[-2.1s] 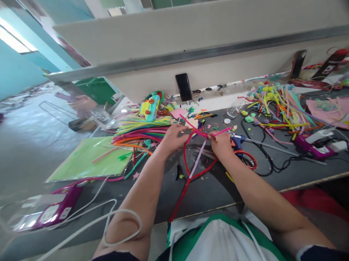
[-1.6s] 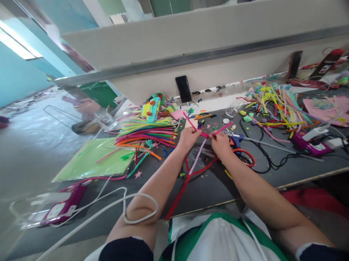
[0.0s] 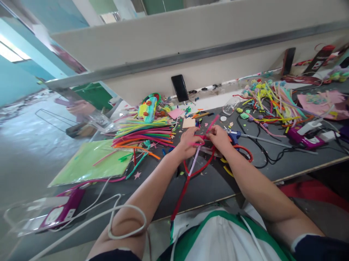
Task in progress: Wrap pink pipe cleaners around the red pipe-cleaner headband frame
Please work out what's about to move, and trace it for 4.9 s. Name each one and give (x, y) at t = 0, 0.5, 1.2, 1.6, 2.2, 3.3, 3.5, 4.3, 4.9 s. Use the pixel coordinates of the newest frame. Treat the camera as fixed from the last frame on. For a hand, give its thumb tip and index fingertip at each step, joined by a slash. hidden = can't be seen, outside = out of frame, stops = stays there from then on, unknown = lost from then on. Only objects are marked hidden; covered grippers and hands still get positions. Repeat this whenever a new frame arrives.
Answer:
red pipe-cleaner frame with lilac strip: (195, 159) (195, 161) (204, 161) (203, 162) (201, 157) (191, 132) (187, 130) (167, 130) (180, 133)
pink pipe cleaner: (205, 136) (202, 137) (202, 138) (201, 138) (200, 132) (186, 101) (171, 101) (146, 97) (167, 105)
left hand: (197, 145)/(202, 142) (200, 135)/(208, 131) (198, 135)/(199, 136) (193, 141)/(194, 143) (192, 129)/(191, 127) (169, 102)/(177, 102) (142, 95)/(165, 99) (137, 109)/(142, 93) (145, 123)/(152, 97)
right hand: (207, 134)/(208, 132) (207, 146)/(200, 145) (207, 136)/(209, 139) (211, 136)/(213, 138) (209, 131)/(210, 132) (212, 129)/(207, 121) (201, 140)/(200, 133) (184, 128)/(179, 116) (187, 140)/(184, 133)

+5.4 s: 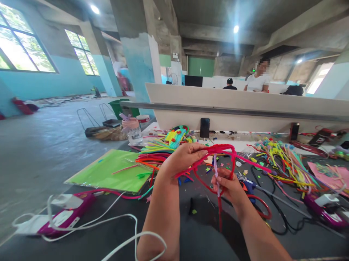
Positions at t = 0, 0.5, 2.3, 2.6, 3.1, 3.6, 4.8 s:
red pipe-cleaner frame with lilac strip: (216, 171) (210, 175) (210, 168) (220, 160) (224, 160) (227, 157) (215, 175)
pink pipe cleaner: (215, 150) (212, 153) (210, 144) (222, 139) (227, 137) (231, 137) (218, 149)
left hand: (208, 154)/(213, 149) (207, 154)/(208, 157) (202, 146)/(204, 145) (203, 144)/(205, 147) (208, 150)/(208, 148) (209, 146)/(205, 147) (227, 147)/(224, 152)
right hand: (218, 179)/(215, 171) (214, 184)/(210, 176) (211, 182)/(206, 173) (218, 174)/(216, 164) (220, 172)/(219, 163) (222, 169)/(222, 162) (255, 178)/(256, 165)

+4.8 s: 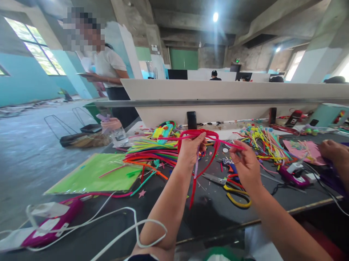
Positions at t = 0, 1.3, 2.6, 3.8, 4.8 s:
red pipe-cleaner frame with lilac strip: (197, 159) (205, 161) (206, 161) (207, 165) (205, 168)
pink pipe cleaner: (198, 136) (209, 137) (206, 135) (213, 142) (215, 143)
left hand: (206, 133)/(205, 139) (218, 138)/(218, 142) (214, 134)/(215, 139) (220, 144)/(218, 150) (219, 143)/(218, 145)
right hand: (231, 155)/(232, 145) (225, 141)/(228, 131) (231, 152)/(223, 144) (232, 153)/(227, 146) (250, 149)/(248, 150)

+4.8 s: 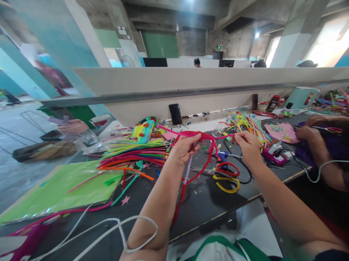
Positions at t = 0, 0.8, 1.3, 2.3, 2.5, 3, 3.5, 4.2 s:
red pipe-cleaner frame with lilac strip: (190, 164) (192, 163) (194, 163) (205, 136) (196, 145) (189, 151) (192, 150) (200, 145)
pink pipe cleaner: (198, 136) (203, 141) (207, 141) (215, 132) (213, 130) (206, 135) (211, 135) (216, 134)
left hand: (202, 135)/(202, 138) (210, 141)/(209, 149) (213, 143)/(210, 149) (213, 144)/(211, 144) (219, 149)/(217, 146) (216, 148)/(216, 149) (216, 152)/(218, 157) (223, 158)/(224, 153)
right hand: (234, 137)/(233, 138) (217, 150)/(215, 152) (215, 149)/(218, 151) (221, 141)/(223, 143) (220, 140)/(220, 141) (218, 146)/(215, 145) (218, 150)/(219, 150) (221, 144)/(224, 146)

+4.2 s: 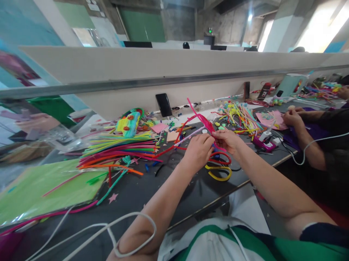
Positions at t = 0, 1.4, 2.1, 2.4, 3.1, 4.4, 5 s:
red pipe-cleaner frame with lilac strip: (189, 136) (186, 135) (185, 140) (187, 142) (188, 156) (188, 158) (195, 160)
pink pipe cleaner: (206, 123) (203, 123) (200, 125) (197, 128) (191, 130) (185, 135) (189, 137)
left hand: (213, 147)/(214, 143) (208, 144)/(209, 138) (207, 143)/(206, 147) (211, 141)/(207, 149) (190, 134)/(187, 129) (185, 135)/(182, 139) (194, 138)/(191, 139)
right hand: (211, 134)/(214, 135) (205, 135)/(211, 138) (204, 137)/(209, 140) (204, 136)/(209, 138) (207, 137)/(210, 138) (199, 137)/(199, 141) (197, 139)/(199, 141)

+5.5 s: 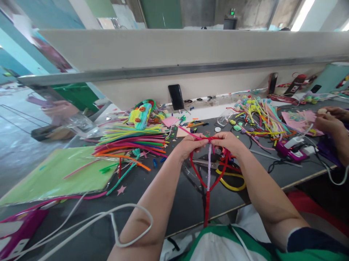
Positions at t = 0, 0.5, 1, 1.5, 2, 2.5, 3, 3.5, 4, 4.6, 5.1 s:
red pipe-cleaner frame with lilac strip: (209, 167) (211, 162) (211, 161) (211, 159) (213, 158) (211, 159) (208, 159) (208, 160) (205, 163) (204, 168) (203, 174)
pink pipe cleaner: (202, 138) (206, 136) (209, 135) (211, 133) (210, 132) (210, 133) (210, 134) (206, 135) (203, 137) (200, 141) (190, 147)
left hand: (208, 141)/(207, 140) (202, 139)/(202, 140) (200, 138)/(200, 131) (205, 154)/(209, 145) (197, 139)/(200, 135) (205, 146)/(208, 137) (209, 146)/(208, 144) (189, 131)/(193, 132) (204, 140)/(204, 138) (187, 140)/(196, 142) (187, 131)/(190, 127)
right hand: (211, 142)/(212, 143) (215, 138)/(217, 139) (216, 137)/(218, 138) (218, 136)/(220, 137) (222, 135)/(224, 136) (218, 137)/(220, 138) (218, 138)/(219, 139) (218, 138)/(218, 138) (214, 141)/(215, 142) (211, 145)/(213, 145) (199, 147)/(204, 145)

